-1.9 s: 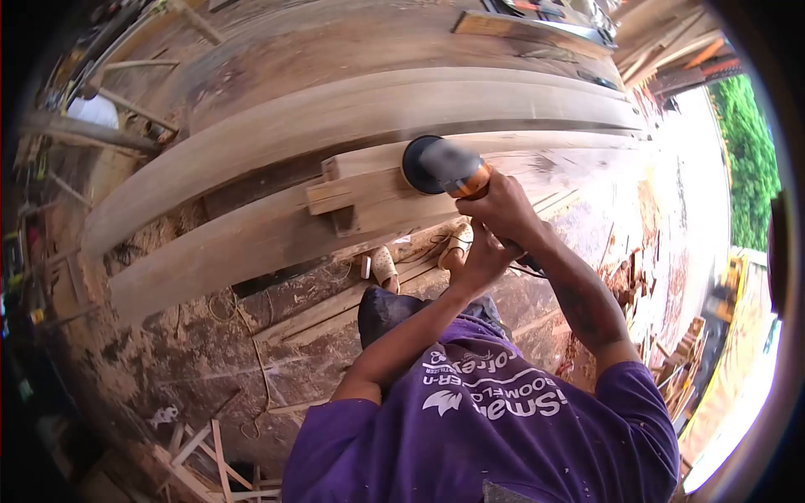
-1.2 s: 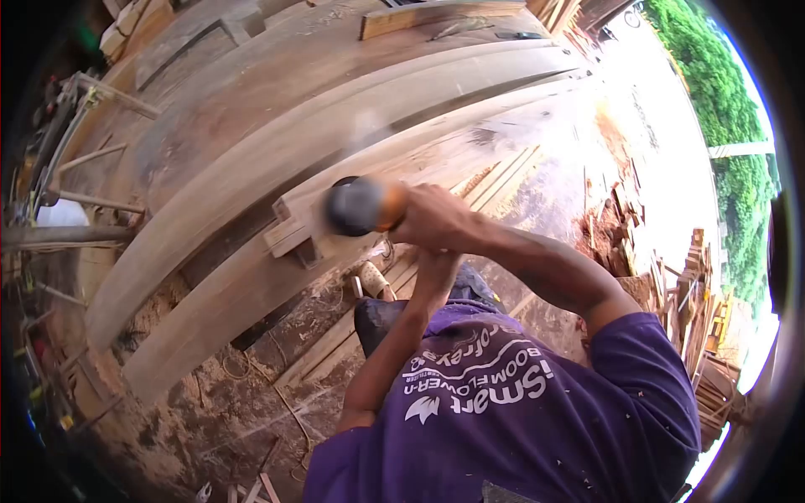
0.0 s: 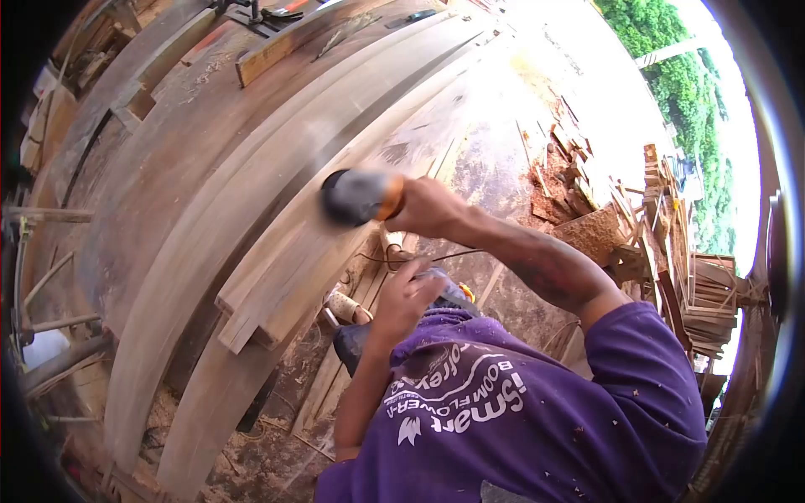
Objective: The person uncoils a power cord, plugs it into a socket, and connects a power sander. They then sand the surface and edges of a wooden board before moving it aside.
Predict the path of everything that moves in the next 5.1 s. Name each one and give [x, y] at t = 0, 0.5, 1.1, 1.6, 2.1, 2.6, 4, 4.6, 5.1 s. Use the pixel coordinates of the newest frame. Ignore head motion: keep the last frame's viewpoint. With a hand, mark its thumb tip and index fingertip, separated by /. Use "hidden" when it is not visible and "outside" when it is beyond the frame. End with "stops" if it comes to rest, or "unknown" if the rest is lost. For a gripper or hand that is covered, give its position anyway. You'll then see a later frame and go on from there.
orange and grey corded disc sander: [366, 197] [436, 137] [461, 120] [496, 95] [522, 74] [464, 125] [460, 154] [519, 91] [516, 80]
pale wooden board with tenon ends: [346, 189] [350, 197] [353, 191] [372, 169] [390, 162] [362, 183] [361, 195] [396, 151] [391, 154]
left hand: [432, 279]/[417, 258] [205, 313]/[202, 321] [213, 303]/[224, 310] [198, 306]/[213, 311] [199, 307]/[210, 319] [197, 303]/[211, 301] [216, 352]/[211, 345] [210, 319]/[202, 331] [211, 318]/[203, 333]
right hand: [391, 228]/[387, 202] [450, 161]/[453, 152] [470, 138]/[477, 137] [503, 111]/[505, 114] [525, 93]/[520, 88] [478, 147]/[480, 142] [475, 179]/[476, 164] [523, 106]/[526, 107] [522, 93]/[522, 96]

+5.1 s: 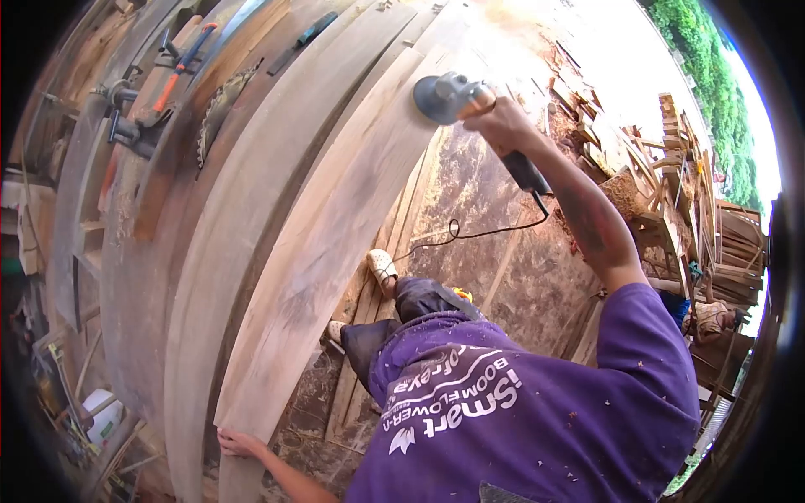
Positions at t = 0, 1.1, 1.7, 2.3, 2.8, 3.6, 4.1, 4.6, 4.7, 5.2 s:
orange and grey corded disc sander: [463, 99] [292, 361] [272, 407] [365, 260] [356, 229] [327, 300] [422, 156] [472, 62] [470, 51] [381, 150]
pale wooden board with tenon ends: [330, 229] [319, 260] stops
left hand: [219, 429]/[219, 434] [237, 464]/[232, 453] [358, 407]/[353, 386] [468, 295]/[467, 276] [451, 295]/[445, 270] [426, 328]/[420, 296] [514, 197]/[511, 188] [525, 162]/[499, 157] [510, 202]/[489, 190] [342, 410]/[345, 394]
right hand: [473, 122]/[477, 120] [319, 384]/[312, 359] [300, 428]/[291, 404] [386, 294]/[386, 261] [381, 270]/[374, 253] [352, 337]/[358, 306] [439, 188]/[446, 167] [474, 81]/[480, 83] [471, 68]/[478, 72] [408, 187]/[402, 183]

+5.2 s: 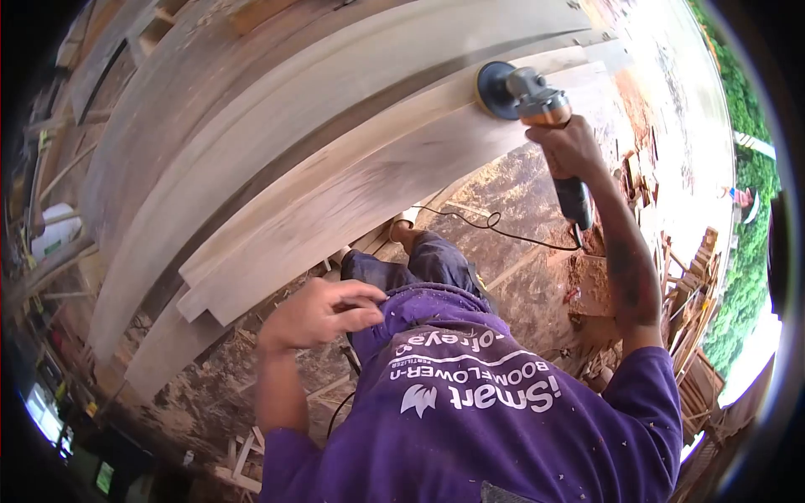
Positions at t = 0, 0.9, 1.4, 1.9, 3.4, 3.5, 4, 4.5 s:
orange and grey corded disc sander: [535, 99] [179, 304] [182, 315] [270, 244] [606, 91] [614, 87] [574, 108] [429, 201]
pale wooden board with tenon ends: [384, 163] [384, 163] [384, 163] [384, 163] [430, 151] [433, 148] [404, 154] [401, 138]
left hand: [378, 314]/[380, 299] [271, 369]/[270, 358] [265, 375]/[268, 368] [201, 335]/[203, 326] [180, 292]/[184, 297] [179, 293]/[183, 299] [178, 288]/[182, 296] [177, 281]/[178, 289]
right hand: [537, 142]/[533, 136] [206, 323]/[208, 304] [209, 337]/[207, 312] [295, 278]/[303, 251] [604, 112]/[606, 119] [610, 106]/[610, 109] [570, 134]/[575, 136] [444, 241]/[458, 217]

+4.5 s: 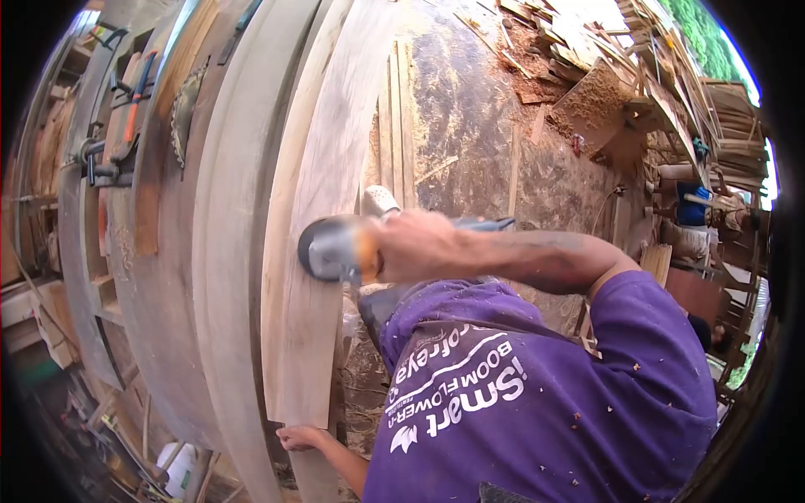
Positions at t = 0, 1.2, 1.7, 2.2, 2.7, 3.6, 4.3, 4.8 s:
orange and grey corded disc sander: [346, 250] [357, 99] [316, 340] [315, 292] [323, 217] [332, 173] [299, 334] [354, 123]
pale wooden board with tenon ends: [314, 201] [305, 241] [294, 358] [295, 341] [299, 317] [300, 310] [299, 272] [311, 235]
left hand: [276, 431]/[284, 434] [274, 432]/[286, 431] [323, 466]/[319, 456] [325, 420]/[313, 424] stops
right hand: [384, 264]/[380, 234] [387, 120]/[385, 107] [348, 354]/[334, 331] [353, 309]/[344, 283] [354, 241]/[359, 223] [357, 203]/[371, 186] [342, 332]/[332, 315] [385, 140]/[378, 115]

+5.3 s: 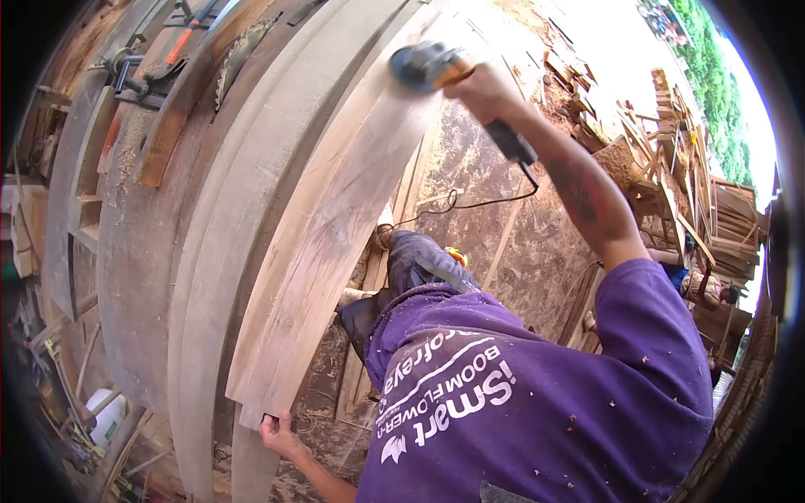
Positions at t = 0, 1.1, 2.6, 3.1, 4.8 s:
orange and grey corded disc sander: [438, 69] [470, 53] [515, 11] [587, 101] [587, 47]
pale wooden board with tenon ends: [333, 201] [352, 189] [356, 192] [333, 202] [361, 184]
left hand: [286, 412]/[271, 411] [285, 419]/[271, 413] [278, 417]/[287, 428] [350, 240]/[364, 218] [335, 227]/[323, 258]
right hand: [447, 96]/[451, 97] [479, 78]/[488, 77] [513, 30]/[522, 35] [581, 110]/[582, 114] [585, 50]/[579, 51]

